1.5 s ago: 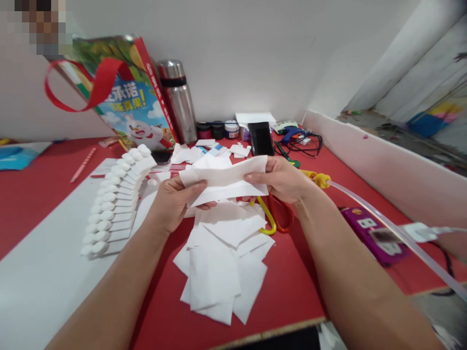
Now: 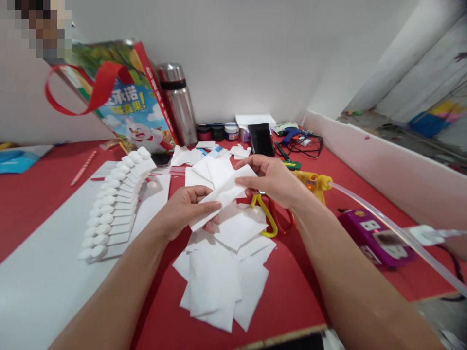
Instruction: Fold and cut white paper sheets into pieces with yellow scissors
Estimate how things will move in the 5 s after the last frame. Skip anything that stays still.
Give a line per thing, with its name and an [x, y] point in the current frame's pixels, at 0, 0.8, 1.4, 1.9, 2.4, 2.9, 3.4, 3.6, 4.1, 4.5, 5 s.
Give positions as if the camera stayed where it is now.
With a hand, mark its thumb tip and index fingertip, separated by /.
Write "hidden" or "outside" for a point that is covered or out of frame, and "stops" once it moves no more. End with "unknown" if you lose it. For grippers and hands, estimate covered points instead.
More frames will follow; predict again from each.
yellow-handled scissors: [267, 213] [272, 192] [261, 173] [257, 151] [252, 197] [245, 199] [244, 198] [247, 198] [262, 182] [268, 162] [273, 163]
white paper sheet: [223, 196] [216, 198] [218, 199] [218, 203] [191, 175] [206, 184] [206, 185] [207, 184] [186, 198] [199, 196] [202, 195]
small white paper piece: [239, 227] [260, 219] [254, 214] [254, 214] hidden hidden hidden hidden hidden hidden hidden
left hand: [225, 205]/[220, 204] [221, 197]/[218, 199] [220, 197]/[230, 195] [220, 198]/[226, 200] [195, 176]/[197, 179] [211, 186]/[211, 189] [211, 186]/[211, 188] [211, 187]/[211, 190] [196, 178]/[199, 183] [221, 179]/[218, 184] [226, 155]/[226, 163]
right hand: [235, 180]/[237, 170] [272, 201]/[271, 188] [268, 186]/[263, 162] [249, 160]/[244, 148] [238, 216]/[241, 201] [233, 220]/[234, 205] [233, 222]/[234, 205] [235, 222]/[236, 206] [247, 192]/[249, 190] [251, 155]/[259, 168] [257, 154]/[263, 166]

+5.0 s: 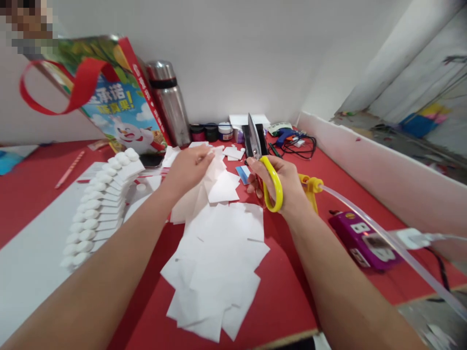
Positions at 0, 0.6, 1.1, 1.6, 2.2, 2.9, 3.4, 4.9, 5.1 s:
yellow-handled scissors: [263, 165] [264, 167] [260, 171] [250, 188] [244, 196] [244, 210] stops
white paper sheet: [193, 197] [180, 233] [218, 241] stops
white paper sheet: hidden hidden [202, 170] [179, 144] [200, 183] [211, 179] [216, 185] [203, 179] [205, 179]
left hand: [217, 156]/[218, 164] [210, 213]/[219, 214] [222, 201]/[218, 182] [158, 150]/[155, 152] [178, 175]/[175, 175] [204, 184]/[213, 170] [203, 188]/[211, 170] [178, 178]/[170, 161] [185, 182]/[182, 171]
right hand: [247, 155]/[254, 168] [246, 155]/[255, 170] [240, 169]/[250, 172] [254, 187]/[256, 184] [242, 173]/[244, 170] [207, 192]/[213, 190] [203, 193]/[218, 186] [231, 181]/[228, 171] [231, 180]/[229, 170]

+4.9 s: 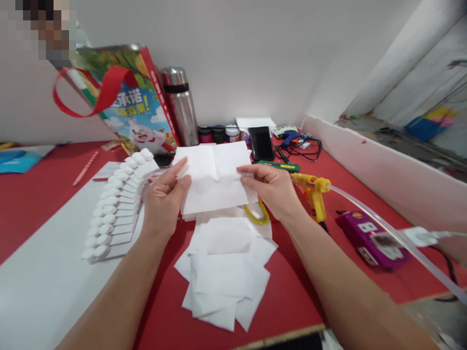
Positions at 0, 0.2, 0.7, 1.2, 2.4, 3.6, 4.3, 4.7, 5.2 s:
yellow-handled scissors: [256, 209] [256, 209] [256, 209] [256, 209] [256, 209] [256, 209] [256, 209] [256, 209] [257, 195]
white paper sheet: [215, 178] [217, 179] [217, 181] [221, 195] [222, 186] [226, 191] [231, 197] [223, 206] [203, 187]
left hand: [193, 177]/[184, 162] [199, 181]/[195, 171] [196, 182]/[196, 174] [189, 177]/[185, 185] [207, 188]/[198, 169] [202, 195]/[206, 191] [211, 204]/[204, 208] [214, 214]/[220, 187] [207, 196]/[209, 178]
right hand: [242, 180]/[239, 172] [242, 179]/[240, 170] [244, 176]/[243, 172] [244, 172]/[250, 171] [239, 188]/[242, 156] [249, 191]/[245, 180] unknown

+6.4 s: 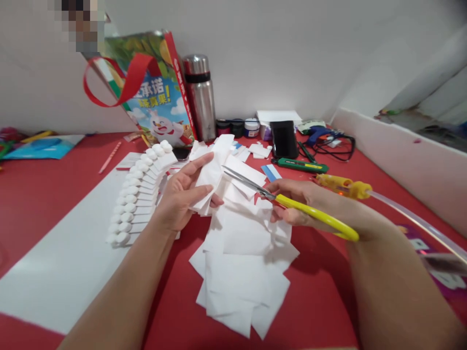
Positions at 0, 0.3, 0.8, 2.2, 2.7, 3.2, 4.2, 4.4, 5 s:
yellow-handled scissors: [282, 199] [282, 204] [283, 204] [285, 206] [287, 207] [320, 173] [281, 195] [283, 209] [283, 209]
white paper sheet: [212, 175] [224, 180] [229, 183] [231, 187] [231, 187] [211, 197] [236, 236] stops
white paper sheet: [247, 176] [247, 176] [247, 176] [247, 176] [247, 176] [247, 176] [247, 176] [247, 176] [247, 167]
left hand: [220, 188]/[215, 156] [228, 197]/[224, 159] [235, 200]/[231, 161] [236, 201]/[232, 165] [237, 202]/[232, 166] [220, 195]/[225, 177] [250, 217]/[247, 211] [223, 186]/[223, 189] [212, 190]/[208, 175]
right hand: [275, 220]/[264, 200] [275, 223]/[263, 204] [274, 219]/[267, 204] [268, 226]/[267, 207] [269, 226]/[269, 208] [289, 171]/[297, 180] [283, 190]/[286, 188] [270, 181]/[270, 183] [258, 193]/[253, 195]

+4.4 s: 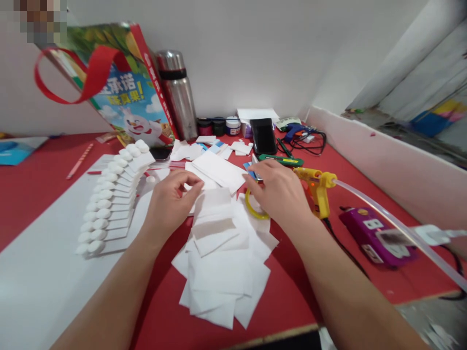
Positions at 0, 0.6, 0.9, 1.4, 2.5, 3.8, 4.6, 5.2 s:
white paper sheet: [219, 170] [223, 162] [230, 162] [223, 166] [222, 176] [214, 178] [219, 174] [228, 178]
left hand: [201, 183]/[201, 186] [192, 189]/[188, 173] [190, 180]/[191, 171] [208, 182]/[195, 149] [187, 167]/[192, 170] [177, 162]/[185, 162] [204, 182]/[201, 166] [198, 178]/[202, 171]
right hand: [247, 176]/[248, 177] [237, 188]/[233, 190] [252, 169]/[250, 163] [250, 164]/[257, 154] [243, 173]/[241, 166] [239, 172]/[243, 144] [245, 171]/[245, 164] [251, 169]/[246, 167]

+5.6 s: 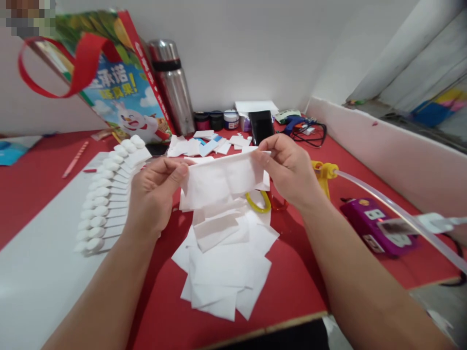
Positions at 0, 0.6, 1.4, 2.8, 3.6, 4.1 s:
white paper sheet: [223, 180] [223, 183] [223, 175] [225, 184] [228, 185] [206, 170]
right hand: [252, 152]/[258, 155] [247, 167]/[246, 167] [242, 174]/[241, 164] [252, 163]/[257, 167] [257, 158]/[259, 157] [258, 175]/[252, 164]

